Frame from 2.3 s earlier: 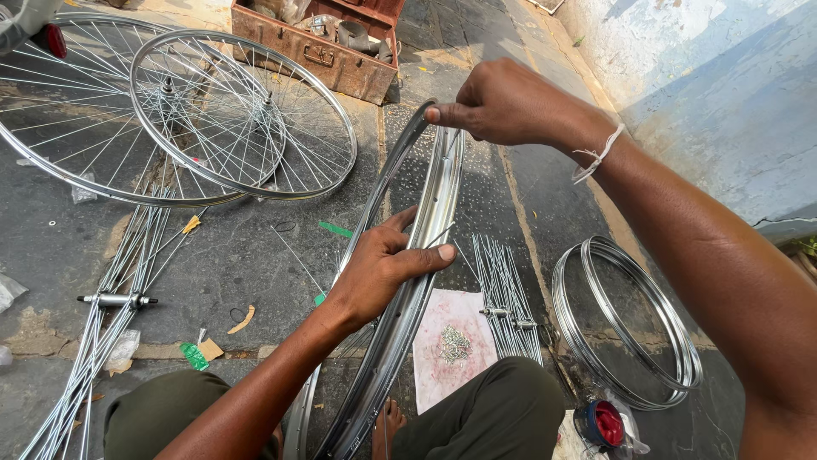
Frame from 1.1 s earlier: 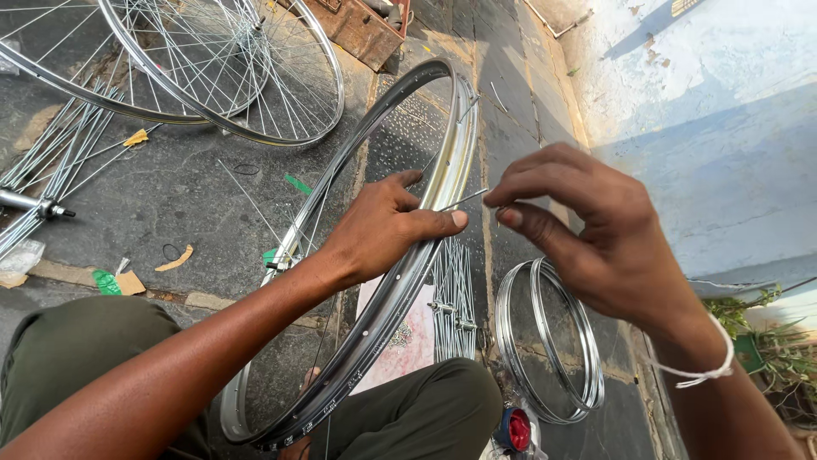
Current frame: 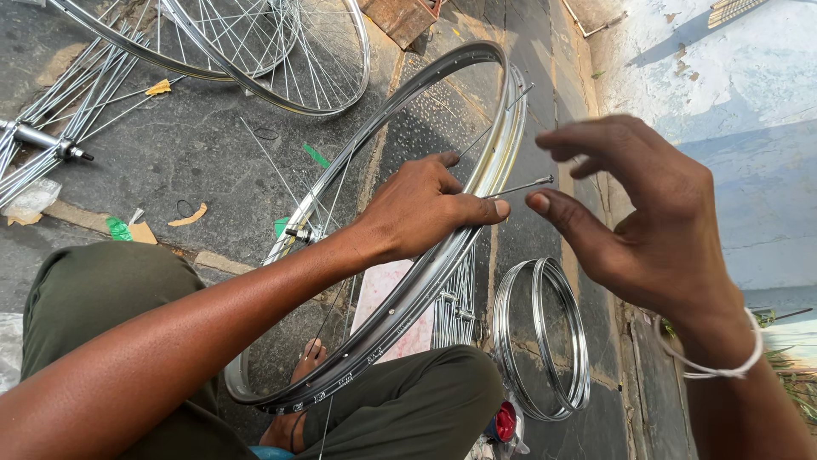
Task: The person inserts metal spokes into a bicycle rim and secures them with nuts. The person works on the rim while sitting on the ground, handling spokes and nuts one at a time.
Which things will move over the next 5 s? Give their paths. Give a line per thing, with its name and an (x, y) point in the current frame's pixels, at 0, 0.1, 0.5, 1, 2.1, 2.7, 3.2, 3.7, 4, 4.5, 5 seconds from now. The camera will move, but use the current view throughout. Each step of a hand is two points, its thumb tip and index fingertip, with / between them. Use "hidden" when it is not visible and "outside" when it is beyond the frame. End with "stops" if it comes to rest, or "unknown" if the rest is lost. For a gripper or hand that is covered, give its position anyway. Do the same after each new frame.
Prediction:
chrome bicycle rim: (379, 230) (378, 229) (377, 231) (376, 233) (375, 233) (376, 235) (375, 233) (403, 191) (386, 202) (453, 199) (441, 192)
silver wheel hub with spokes: (303, 234) (303, 234) (303, 234) (303, 234) (303, 234) (303, 234) (303, 234) (358, 224) (360, 217) (383, 188) (376, 171)
thin metal spoke: hidden hidden hidden hidden hidden hidden hidden (351, 343) (339, 292) (350, 231) (323, 249)
small silver spoke nut: (545, 180) (530, 184) (541, 186) (548, 186) (546, 191) (536, 189) (523, 195) hidden hidden hidden hidden
left hand: (498, 213)/(463, 232) (500, 213)/(466, 229) (502, 218)/(453, 244) (500, 220)/(446, 244) (502, 220)/(446, 246) (501, 219)/(453, 240) (493, 215)/(463, 226) (497, 164)/(479, 166) (487, 141)/(460, 123) (457, 230)/(422, 170) (443, 232)/(428, 157)
right hand: (531, 189)/(550, 154) (534, 185)/(545, 119) (548, 173)/(553, 108) (531, 202)/(543, 173) (549, 139)/(562, 140) (541, 55)/(558, 113) (518, 193)/(524, 186) (408, 226)/(402, 234) (329, 270)/(344, 246) (332, 209)/(342, 195) (315, 231)/(324, 220)

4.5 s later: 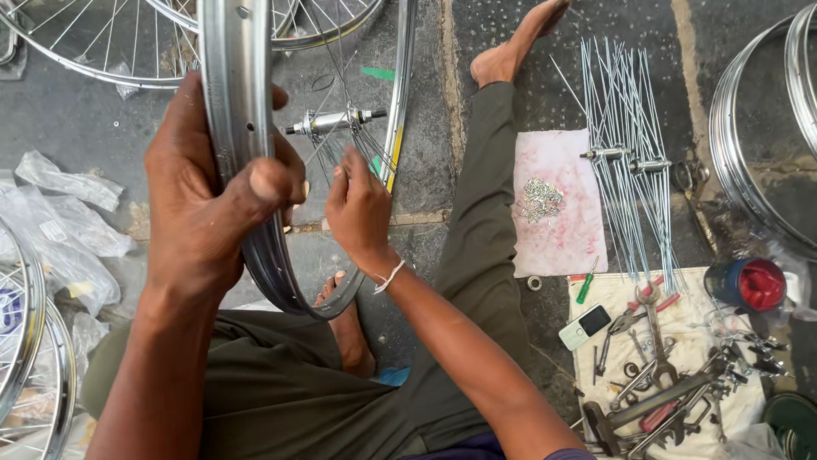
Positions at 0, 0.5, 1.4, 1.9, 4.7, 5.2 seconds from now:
chrome bicycle rim: (306, 115) (303, 110) (303, 120) (301, 150) hidden (285, 140)
silver wheel hub with spokes: (334, 121) (320, 105) (349, 118) (339, 128) hidden hidden
thin metal spoke: (357, 179) (358, 205) (354, 194) hidden hidden (279, 69)
left hand: (290, 169)/(265, 97) (331, 165)/(260, 74) (342, 190)/(315, 138) (344, 179)/(316, 125) unknown
right hand: (338, 163)/(346, 140) (346, 189)/(357, 172) (364, 159)/(380, 139) (337, 184)/(328, 182) (494, 211)/(500, 209) (390, 79)/(382, 61)

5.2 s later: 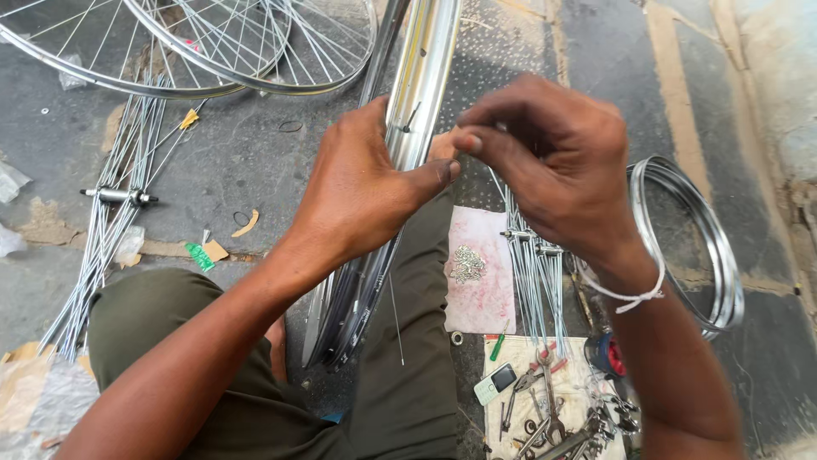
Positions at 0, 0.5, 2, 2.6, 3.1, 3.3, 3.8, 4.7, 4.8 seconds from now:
chrome bicycle rim: (380, 166) (357, 167) (358, 166) (361, 167) (361, 166) (360, 166) (360, 161) (317, 189) (317, 193)
silver wheel hub with spokes: hidden (309, 200) (311, 203) (314, 201) (315, 201) (314, 201) (299, 195) (273, 183) (272, 183)
thin metal spoke: (410, 118) (400, 128) (409, 129) (409, 132) (413, 130) (407, 129) (424, 93) (379, 130) (384, 134)
small silver spoke nut: (457, 132) (391, 117) (418, 106) (407, 119) (415, 116) (415, 107) (440, 129) (470, 157) (437, 119)
left hand: (447, 164)/(426, 134) (445, 168)/(420, 128) (446, 177)/(425, 145) (448, 172)/(420, 141) (449, 173)/(423, 138) (448, 169)/(422, 131) (411, 152)/(421, 110) (388, 191)/(382, 130) (386, 201)/(380, 144)
right hand: (479, 141)/(479, 129) (427, 111)/(400, 107) (396, 132)/(434, 107) (408, 124)/(446, 101) (415, 108)/(455, 99) (397, 119)/(429, 94) (420, 59)/(470, 65) (482, 174)/(469, 162) (455, 141)/(447, 132)

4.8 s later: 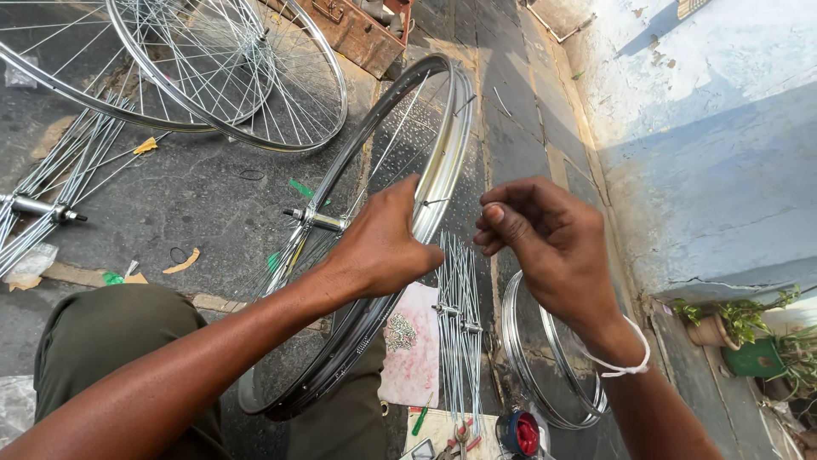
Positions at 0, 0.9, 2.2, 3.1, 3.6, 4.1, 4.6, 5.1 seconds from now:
chrome bicycle rim: (360, 238) (355, 245) (355, 246) (354, 243) (394, 246) (416, 199) (407, 192) (417, 196)
silver wheel hub with spokes: (322, 221) (317, 228) (319, 228) (319, 228) (378, 211) (437, 194) (436, 197) (441, 201)
small silver spoke nut: (484, 202) (444, 205) (442, 207) (448, 205) hidden hidden hidden hidden
left hand: (425, 255)/(420, 208) (430, 264)/(426, 218) (429, 262)/(430, 226) (428, 260)/(424, 223) (477, 220)/(455, 125) (420, 237)/(396, 184) (408, 244)/(384, 204) (417, 243)/(394, 202)
right hand: (497, 221)/(489, 213) (459, 211)/(444, 190) (457, 217)/(485, 220) (451, 204)/(487, 209) (351, 283)/(347, 287) (360, 245)/(353, 228) (314, 214)/(320, 225) (314, 214)/(317, 223)

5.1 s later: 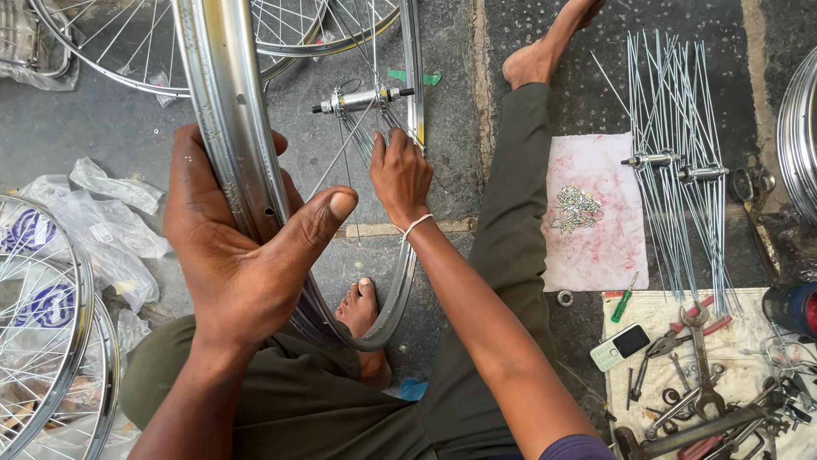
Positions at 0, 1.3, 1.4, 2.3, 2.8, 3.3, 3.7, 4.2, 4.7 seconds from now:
chrome bicycle rim: (304, 121) (278, 122) (299, 127) (302, 161) (296, 178) (313, 154) (302, 176) (310, 210) (298, 185)
silver wheel hub with spokes: (363, 100) (337, 117) (337, 132) (325, 156) (338, 139) (357, 121) hidden hidden hidden
thin metal spoke: (387, 128) (373, 124) (332, 112) (373, 185) (361, 184) (342, 183) (292, 145) (303, 158) (287, 127)
left hand: (338, 194)/(269, 152) (306, 199)/(278, 131) (336, 217)/(305, 134) (331, 217)/(304, 117) (331, 206)/(303, 157) (346, 217)/(307, 145) (334, 226)/(309, 109) (339, 238)/(307, 118) (333, 206)/(306, 101)
right hand: (380, 135)/(389, 143) (379, 137)/(356, 134) (348, 139)/(336, 131) (384, 187)/(374, 178) (388, 207)/(376, 213) (557, 217)/(558, 207) (553, 209)/(559, 207) (559, 217)/(567, 212) (552, 218)/(557, 220)

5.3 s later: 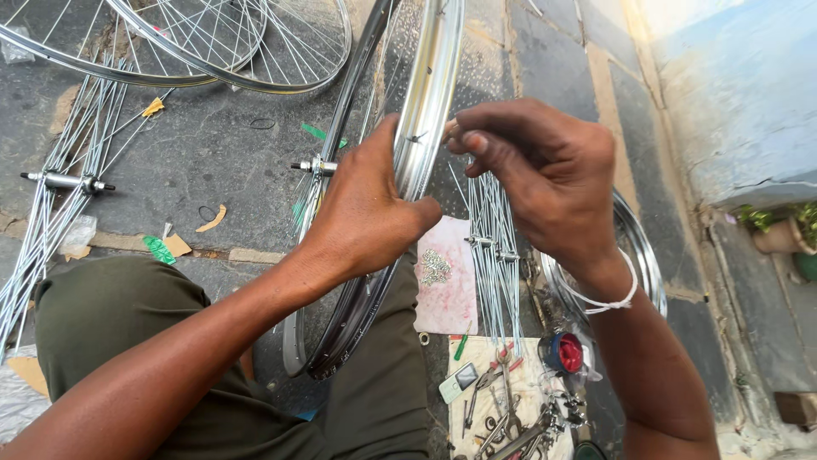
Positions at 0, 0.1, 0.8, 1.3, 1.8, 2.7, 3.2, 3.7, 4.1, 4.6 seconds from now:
chrome bicycle rim: (374, 172) (366, 173) (342, 183) (340, 189) (340, 191) (342, 182) (372, 159) (377, 186) (359, 177) (375, 178)
silver wheel hub with spokes: (324, 167) (315, 171) (294, 181) (288, 185) (291, 188) (290, 182) (324, 154) (350, 158) (391, 149) (336, 147)
thin metal spoke: (412, 138) (414, 142) (412, 148) (420, 149) (415, 150) (414, 146) (394, 151) (374, 156) (359, 160) (374, 165)
small silver spoke nut: (453, 132) (437, 131) (418, 142) (423, 144) (423, 145) (414, 139) hidden hidden hidden hidden
left hand: (420, 206)/(416, 138) (420, 208)/(412, 140) (417, 215)/(411, 169) (415, 217)/(412, 165) (416, 219)/(413, 160) (419, 217)/(413, 161) (438, 211)/(403, 136) (416, 225)/(411, 175) (387, 202)/(381, 148) (404, 206)/(394, 163)
right hand: (471, 144)/(465, 130) (440, 131)/(438, 123) (431, 144)/(435, 132) (419, 130)/(420, 102) (415, 139)/(429, 123) (420, 137)/(455, 138) (435, 65)/(463, 72) (500, 98)/(485, 110) (425, 296)/(424, 287) (440, 255)/(442, 259)

